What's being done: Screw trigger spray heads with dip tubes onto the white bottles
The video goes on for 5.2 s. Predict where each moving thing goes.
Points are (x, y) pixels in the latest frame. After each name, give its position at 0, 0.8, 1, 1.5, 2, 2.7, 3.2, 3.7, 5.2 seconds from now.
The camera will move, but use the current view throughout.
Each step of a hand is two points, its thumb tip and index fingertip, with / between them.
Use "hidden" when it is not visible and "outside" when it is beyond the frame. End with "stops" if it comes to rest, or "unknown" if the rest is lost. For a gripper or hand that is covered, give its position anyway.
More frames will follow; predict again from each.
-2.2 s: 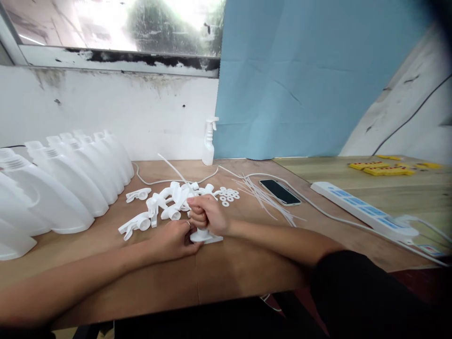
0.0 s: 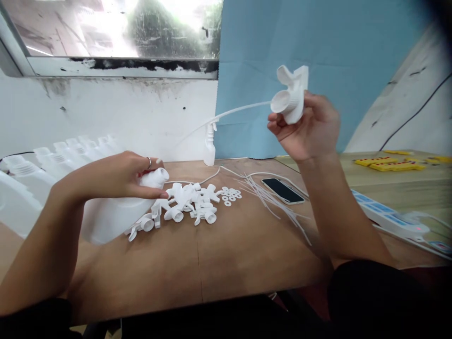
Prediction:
white trigger spray head: (291, 94) (248, 122) (210, 150) (195, 159) (189, 166) (185, 172) (184, 172) (185, 174) (185, 177)
white plastic bottle: hidden (168, 221) (184, 226) (197, 229) (196, 233) (192, 239) (192, 241) stops
thin white dip tube: (222, 115) (211, 164) hidden hidden hidden hidden hidden hidden hidden
right hand: (297, 94)/(278, 102) (256, 133)/(253, 130) (221, 162)/(217, 150) (199, 163)/(193, 158) (184, 188)/(178, 186) (184, 204)/(168, 199) (186, 200)/(173, 205) (189, 200)/(169, 202) (195, 199)/(172, 202)

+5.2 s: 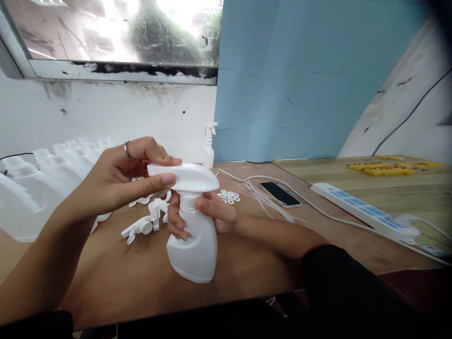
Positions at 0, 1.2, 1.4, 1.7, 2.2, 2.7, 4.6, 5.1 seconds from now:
white trigger spray head: (186, 179) (189, 173) (185, 174) (228, 144) (232, 101) (190, 128) (200, 131) (200, 131)
white plastic bottle: (193, 246) (193, 239) (192, 240) (202, 222) (208, 144) (191, 154) (199, 156) (199, 156)
left hand: (171, 182)/(171, 172) (104, 128)/(171, 158) (128, 136)/(170, 165) (174, 224)/(176, 215) (195, 161)/(189, 155) (196, 159)/(192, 160) (233, 324)/(265, 275) (234, 321)/(250, 279)
right hand: (196, 200)/(173, 204) (175, 211)/(169, 204) (174, 216)/(161, 204) (212, 181)/(192, 171) (236, 117)/(248, 90) (328, 79)/(318, 72) unknown

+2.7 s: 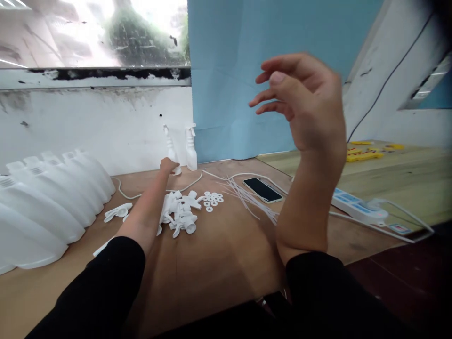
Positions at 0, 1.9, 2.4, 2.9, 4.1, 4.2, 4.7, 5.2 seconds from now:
white trigger spray head: (185, 224) (185, 224) (185, 224) (185, 224) (185, 224) (185, 224) (186, 229) (182, 234)
small white ring washer: hidden (202, 211) (202, 211) (202, 211) (201, 218) (202, 218) (204, 217) (192, 217)
left hand: (178, 163)/(174, 164) outside/(234, 287) outside/(224, 289) (180, 299)/(203, 266) (181, 252)/(193, 231) (182, 256)/(193, 237) (181, 258)/(195, 230) (178, 242)/(185, 227)

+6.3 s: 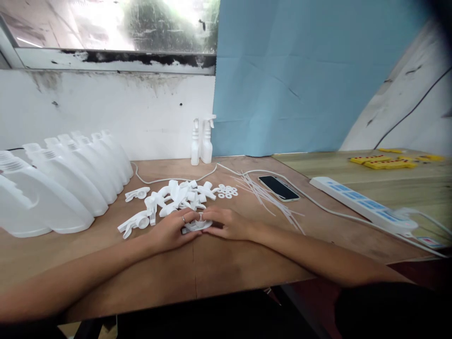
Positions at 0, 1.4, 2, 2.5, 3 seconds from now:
thin white dip tube: hidden (255, 188) (245, 161) (205, 169) (207, 171)
right hand: (206, 230)/(200, 223) (255, 180)/(248, 177) (238, 169)/(235, 171) (200, 184)/(211, 196) (194, 186)/(209, 198)

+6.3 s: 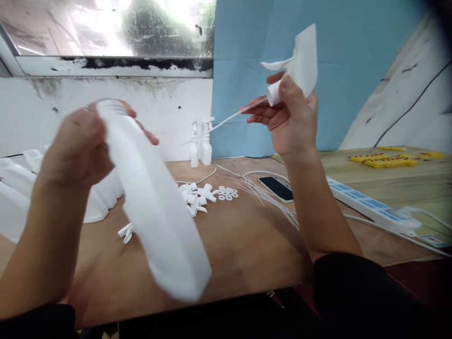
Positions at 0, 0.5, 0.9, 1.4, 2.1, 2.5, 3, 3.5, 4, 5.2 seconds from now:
white trigger spray head: (298, 68) (338, 53) (318, 57) (262, 87) (195, 153) (189, 154) (188, 154) (188, 154) (188, 156) (192, 155)
white plastic bottle: (157, 207) (150, 203) (160, 204) (189, 208) (200, 214) (191, 219) (190, 217) (188, 218) stops
thin white dip tube: (225, 122) (244, 121) (235, 129) (226, 147) hidden hidden hidden hidden hidden hidden
left hand: (113, 117)/(143, 120) (180, 170)/(178, 160) (190, 179)/(188, 167) (209, 183)/(204, 170) (193, 159)/(190, 140) (186, 155)/(185, 145) (186, 156)/(185, 147) (186, 156)/(185, 147) (185, 157)/(185, 149) (164, 172)/(165, 171)
right hand: (282, 81)/(270, 82) (321, 62)/(300, 68) (303, 70)/(284, 76) (255, 114)/(242, 117) (192, 174)/(189, 163) (193, 165)/(181, 173) (185, 169)/(184, 163) (189, 169)/(184, 165) (188, 169)/(185, 171) (178, 186)/(179, 186)

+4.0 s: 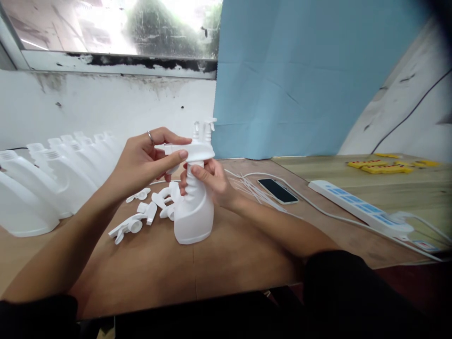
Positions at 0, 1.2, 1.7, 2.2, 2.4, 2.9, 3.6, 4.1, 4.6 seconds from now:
white trigger spray head: (194, 153) (199, 152) (223, 99) (179, 125) (188, 126) (192, 126) stops
white plastic bottle: (194, 213) (197, 213) (215, 153) (185, 154) (191, 153) (195, 151) stops
left hand: (190, 155)/(189, 147) (168, 170)/(168, 169) (202, 166)/(195, 156) (186, 152)/(179, 149) (191, 151)/(185, 148) (194, 152)/(189, 150) (203, 166)/(202, 161) (203, 168)/(202, 164) (189, 197)/(192, 187)
right hand: (192, 167)/(188, 169) (182, 183)/(182, 183) (222, 132)/(223, 108) (238, 179)/(235, 169) (241, 178)/(239, 168) (241, 184)/(237, 174) (236, 197)/(234, 202) (234, 197)/(232, 201) (234, 196)/(224, 192)

